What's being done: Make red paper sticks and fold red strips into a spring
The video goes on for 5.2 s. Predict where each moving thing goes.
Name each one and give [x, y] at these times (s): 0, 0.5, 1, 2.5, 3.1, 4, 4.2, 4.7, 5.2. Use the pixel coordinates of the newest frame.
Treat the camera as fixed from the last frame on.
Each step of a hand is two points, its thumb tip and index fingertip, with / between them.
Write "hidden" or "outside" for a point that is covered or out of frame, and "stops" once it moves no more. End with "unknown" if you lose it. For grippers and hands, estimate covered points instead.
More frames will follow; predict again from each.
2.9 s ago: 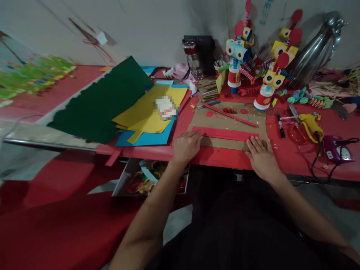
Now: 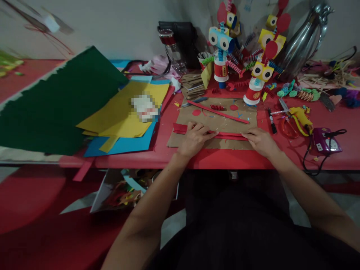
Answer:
left hand: [208, 134]/[218, 133] [210, 136]/[217, 135] [213, 138]/[221, 136] [164, 132]/[172, 126] [191, 129]/[194, 129] [188, 119]/[184, 116] [200, 119]/[197, 118] [199, 117]/[196, 119] [193, 115]/[189, 120]
right hand: [249, 137]/[239, 135] [248, 139]/[240, 136] [253, 138]/[241, 134] [215, 148]/[213, 133] [215, 148]/[212, 132] [203, 127]/[203, 129] [203, 125]/[204, 127] [203, 125]/[206, 129] [203, 127]/[204, 130]

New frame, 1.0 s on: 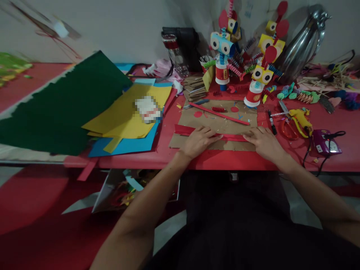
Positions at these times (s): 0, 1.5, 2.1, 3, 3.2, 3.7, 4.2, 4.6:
left hand: [214, 139]/[222, 137] [165, 133]/[173, 127] [192, 130]/[195, 130] [190, 121]/[186, 117] [201, 121]/[198, 119] [200, 118]/[197, 120] [194, 117]/[191, 121] [190, 117]/[186, 122]
right hand: [253, 139]/[241, 135] [215, 149]/[213, 134] [215, 148]/[213, 133] [204, 128]/[204, 130] [204, 126]/[205, 128] [204, 126]/[207, 130] stops

